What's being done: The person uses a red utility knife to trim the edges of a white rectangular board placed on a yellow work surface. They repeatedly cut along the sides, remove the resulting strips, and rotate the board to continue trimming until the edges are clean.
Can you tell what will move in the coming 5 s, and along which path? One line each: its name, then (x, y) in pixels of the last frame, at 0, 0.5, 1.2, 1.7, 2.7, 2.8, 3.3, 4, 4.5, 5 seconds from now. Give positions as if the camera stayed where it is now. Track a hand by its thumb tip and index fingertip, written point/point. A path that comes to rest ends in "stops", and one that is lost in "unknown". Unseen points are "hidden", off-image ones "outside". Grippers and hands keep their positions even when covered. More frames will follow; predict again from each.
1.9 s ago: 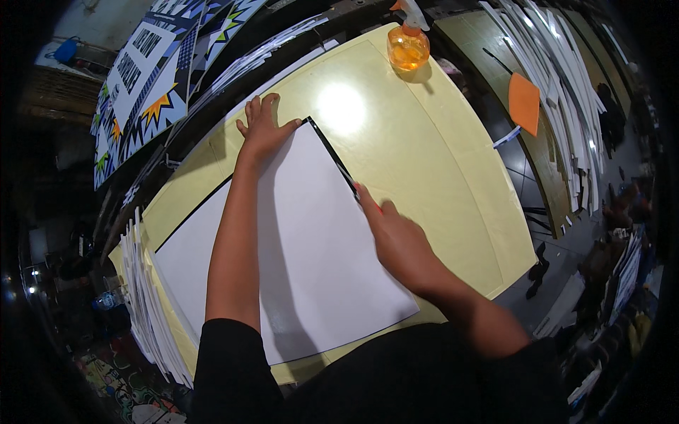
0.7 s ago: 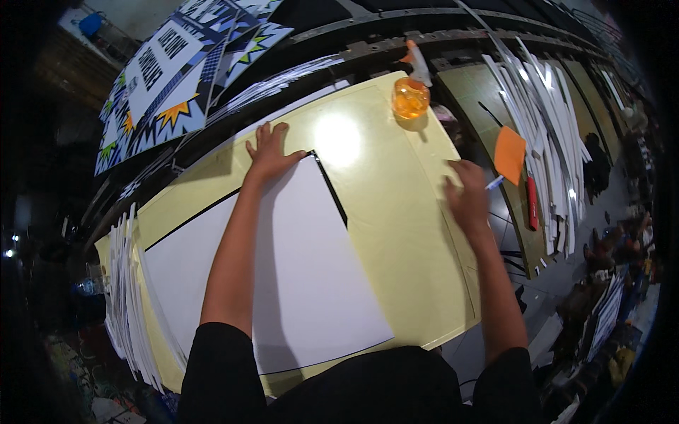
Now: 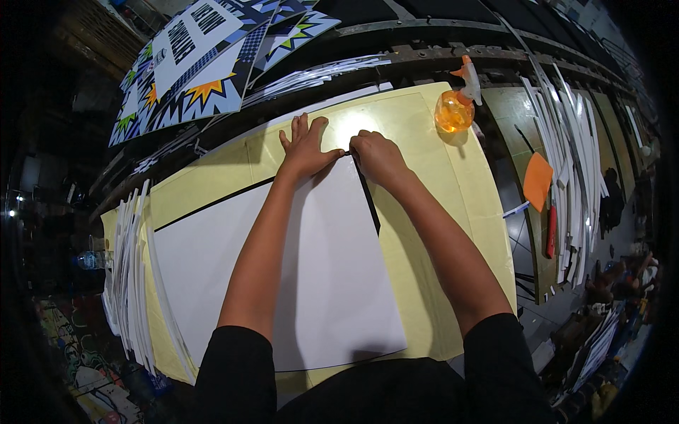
white rectangular board: (294, 267) (294, 267) (294, 267) (294, 267) (294, 267) (294, 267) (273, 263) (278, 267) (303, 247) (261, 263)
thin black edge strip: (367, 193) (367, 194) (367, 197) (423, 292) hidden hidden hidden hidden hidden hidden
right hand: (361, 152)/(359, 152) (361, 156)/(358, 151) (370, 165)/(368, 161) (454, 316)/(456, 312) (540, 344)/(534, 336) (503, 322)/(503, 311) (395, 300)/(417, 275) (442, 311)/(437, 294) (431, 371)/(435, 348) (378, 376)/(374, 353)

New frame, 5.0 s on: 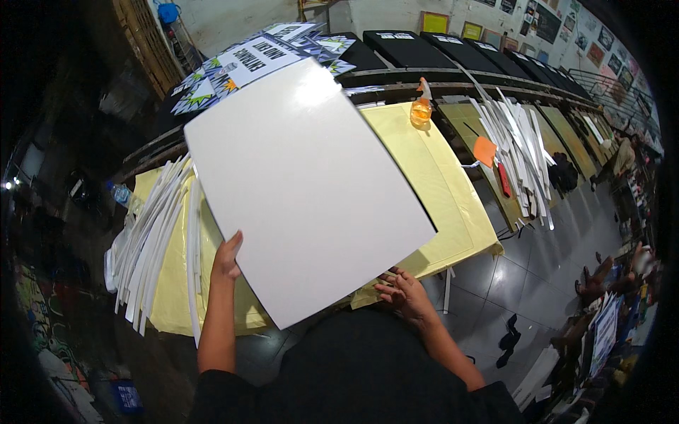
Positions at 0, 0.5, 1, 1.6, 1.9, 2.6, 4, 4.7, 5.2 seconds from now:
white rectangular board: (304, 185) (300, 231) (309, 246) (307, 247) (318, 240) stops
red utility knife: (503, 176) (503, 176) (503, 176) (503, 176) (503, 176) (501, 172) (431, 210) (459, 216) (438, 210)
left hand: (239, 231)/(249, 230) (241, 273)/(252, 272) (265, 310)/(263, 307) (290, 310)/(263, 304) (331, 258)/(305, 241) (380, 231)/(357, 216) (392, 237)/(368, 212) (389, 238)/(366, 213) unknown
right hand: (395, 274)/(387, 267) (399, 258)/(395, 258) (410, 234)/(403, 240) (469, 223)/(468, 210) (508, 212)/(509, 204) (498, 183)/(504, 177) (446, 226)/(428, 212) (476, 238)/(455, 221) (452, 230)/(436, 215)

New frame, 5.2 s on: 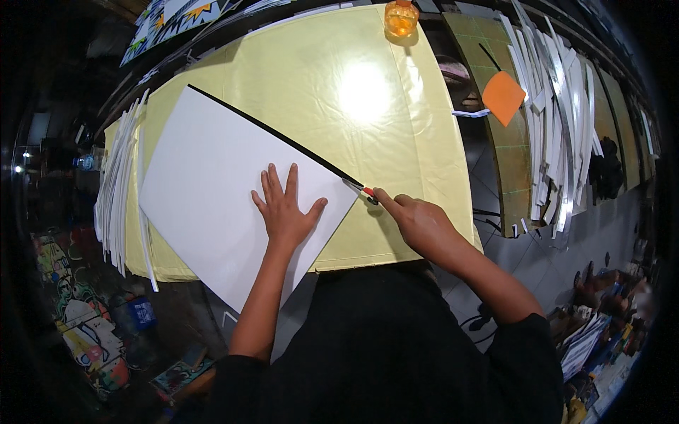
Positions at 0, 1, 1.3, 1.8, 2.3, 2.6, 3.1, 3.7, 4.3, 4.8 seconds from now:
red utility knife: (369, 193) (374, 191) (375, 190) (407, 209) (373, 187) (381, 195) (388, 195) (376, 193) (388, 200) (395, 207)
right hand: (400, 216)/(378, 189) (384, 219)/(363, 184) (385, 220)/(364, 187) (414, 242)/(391, 204) (386, 215)/(364, 180) (395, 226)/(369, 186) (401, 224)/(374, 186) (390, 217)/(362, 181) (398, 230)/(374, 191) (412, 238)/(392, 201)

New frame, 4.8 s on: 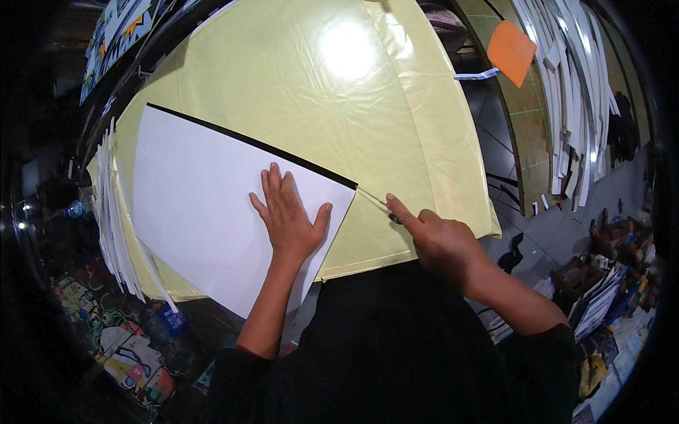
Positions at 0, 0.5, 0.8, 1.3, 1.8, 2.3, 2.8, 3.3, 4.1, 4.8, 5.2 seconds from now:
white rectangular board: (221, 213) (221, 213) (221, 213) (236, 200) (223, 228) (213, 245) (228, 239) (286, 181) (244, 210) (232, 220) (243, 220)
red utility knife: (398, 215) (396, 209) (422, 192) (418, 212) (410, 281) (371, 280) (398, 215) (476, 109) (455, 125) (391, 126) (397, 148)
left hand: (325, 205)/(286, 174) (324, 205)/(286, 173) (265, 219)/(226, 204) (246, 302)/(250, 298) (252, 301)/(253, 292) (284, 317)/(277, 306) (305, 308)/(319, 298) (247, 311)/(258, 301) (243, 307)/(235, 299) (233, 320)/(226, 306) (241, 315)/(234, 304)
right hand: (422, 236)/(394, 198) (422, 229)/(394, 187) (438, 223)/(423, 182) (427, 242)/(420, 199) (402, 300)/(416, 273) (355, 294)/(363, 266) (368, 249)/(379, 207) (458, 145)/(458, 101) (438, 178)/(434, 118) (379, 157)/(379, 127) (390, 180)/(386, 142)

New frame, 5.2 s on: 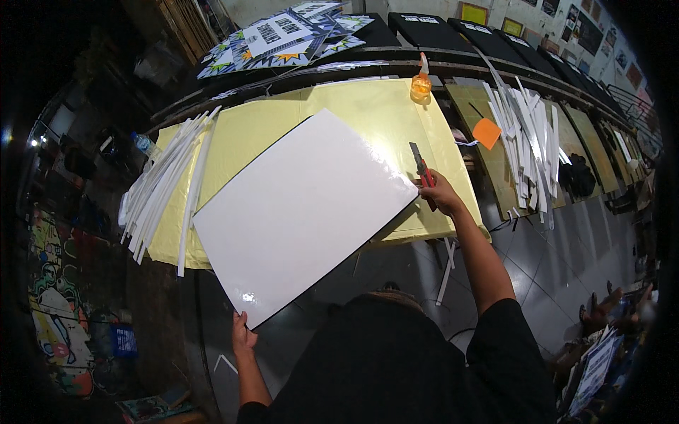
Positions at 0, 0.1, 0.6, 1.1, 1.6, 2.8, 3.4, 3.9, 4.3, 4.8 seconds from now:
white rectangular board: (303, 212) (303, 212) (305, 212) (301, 217) (296, 183) (319, 161) stops
red utility knife: (424, 175) (426, 178) (421, 179) (424, 162) (413, 203) (386, 226) (385, 226) (398, 227) (385, 226) (386, 229)
left hand: (246, 311)/(243, 301) (245, 311)/(243, 300) (239, 305)/(238, 295) (250, 316)/(248, 301) (197, 237)/(186, 229) (316, 210)/(291, 184) unknown
right hand: (419, 192)/(418, 174) (421, 196)/(419, 178) (420, 199)/(418, 183) (418, 181)/(417, 163) (409, 225)/(407, 205) (406, 230)/(394, 222) (407, 233)/(395, 223) (420, 234)/(405, 222) (404, 232)/(391, 222) (401, 242)/(380, 224)

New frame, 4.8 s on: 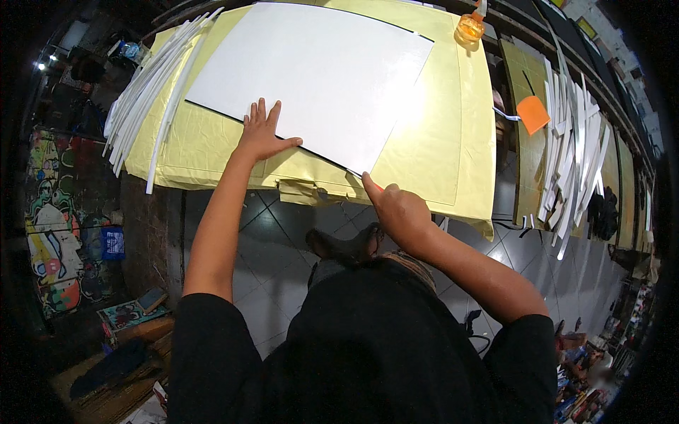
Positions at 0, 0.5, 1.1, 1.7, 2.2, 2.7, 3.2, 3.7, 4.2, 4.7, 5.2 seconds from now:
red utility knife: (373, 184) (397, 196) (379, 185) (373, 181) (386, 188) (412, 200) (440, 192) (448, 198) (450, 227) (392, 255) (388, 249)
right hand: (387, 206)/(368, 175) (412, 216)/(394, 185) (400, 202)/(381, 175) (396, 200)/(376, 173) (408, 206)/(387, 178) (424, 218)/(414, 186) (440, 209)/(444, 180) (444, 214)/(452, 184) (436, 230)/(438, 224) (391, 247)/(393, 248) (389, 234)/(392, 235)

